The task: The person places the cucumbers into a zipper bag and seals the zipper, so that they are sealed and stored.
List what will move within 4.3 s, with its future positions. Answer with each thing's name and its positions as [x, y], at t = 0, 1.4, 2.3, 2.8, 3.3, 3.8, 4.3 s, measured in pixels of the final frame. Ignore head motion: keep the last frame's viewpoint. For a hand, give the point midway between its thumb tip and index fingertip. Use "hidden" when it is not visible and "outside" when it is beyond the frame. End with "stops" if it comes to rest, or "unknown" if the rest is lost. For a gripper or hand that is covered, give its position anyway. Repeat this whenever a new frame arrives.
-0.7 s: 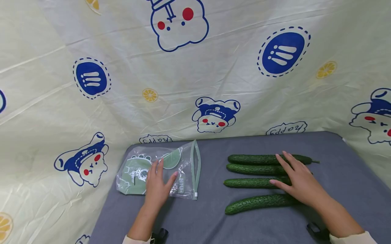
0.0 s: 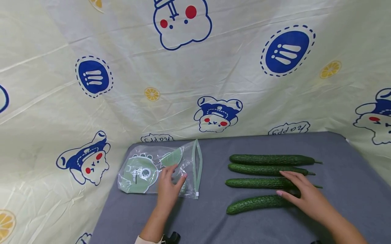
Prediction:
long green cucumber: [267, 201] [269, 202] [270, 202] [271, 197] [267, 184] [257, 172] [248, 171]
left hand: [189, 169] [200, 171] [195, 171] [195, 170] [196, 170] stops
right hand: [282, 180] [292, 195] [294, 197] [294, 192] [290, 185] [280, 175] [272, 172]

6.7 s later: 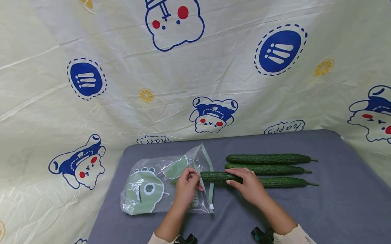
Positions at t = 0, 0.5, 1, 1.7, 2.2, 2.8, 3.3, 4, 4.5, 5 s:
clear zipper bag with green cartoon print: [167, 183] [168, 184] [170, 185] [171, 187] [172, 187] [171, 187] [175, 189] stops
long green cucumber: [206, 177] [201, 179] [193, 181] [188, 185] [191, 188] [189, 185] [186, 189] [183, 191] [181, 191] [180, 194]
left hand: [206, 173] [207, 174] [210, 175] [210, 176] [209, 175] [210, 176] [214, 177] stops
right hand: [232, 174] [227, 176] [221, 177] [217, 182] [225, 187] [223, 182] [217, 183] [214, 185] [215, 188] [212, 194]

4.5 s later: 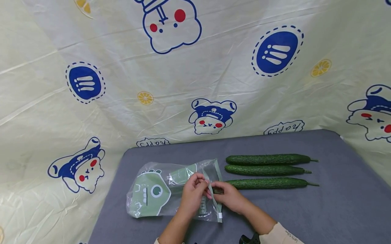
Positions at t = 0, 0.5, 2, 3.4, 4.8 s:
long green cucumber: [180, 193] [180, 196] [172, 199] stops
right hand: [215, 189] [212, 195] [232, 170] [284, 175] [291, 180]

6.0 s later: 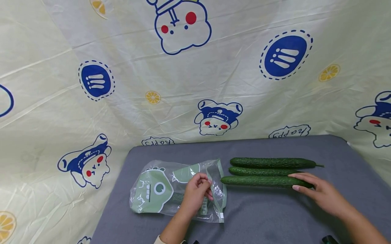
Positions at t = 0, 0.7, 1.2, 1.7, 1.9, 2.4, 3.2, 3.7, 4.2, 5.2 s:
long green cucumber: [267, 181] [257, 186] [248, 189] [239, 195] [237, 195] [232, 195] [221, 193] [214, 192] [206, 190] [192, 188]
right hand: [294, 179] [283, 184] [275, 187] [265, 191] [263, 192] [258, 192] [249, 190] [243, 188] [236, 187] [223, 185]

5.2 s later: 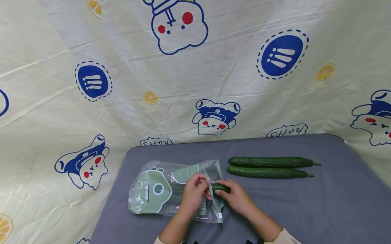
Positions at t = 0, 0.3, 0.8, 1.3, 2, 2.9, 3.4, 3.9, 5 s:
long green cucumber: [190, 188] [187, 187] [185, 188] [184, 188] [181, 188] [178, 188] [177, 190] stops
right hand: [221, 185] [218, 184] [216, 185] [222, 187] [219, 185] [218, 185] [216, 187] [216, 191] [222, 178]

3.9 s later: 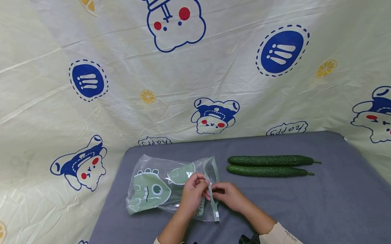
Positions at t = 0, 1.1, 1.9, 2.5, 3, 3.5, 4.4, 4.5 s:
right hand: [215, 191] [221, 178] [235, 171] [250, 169] [261, 167] [273, 165] [290, 165] [290, 166]

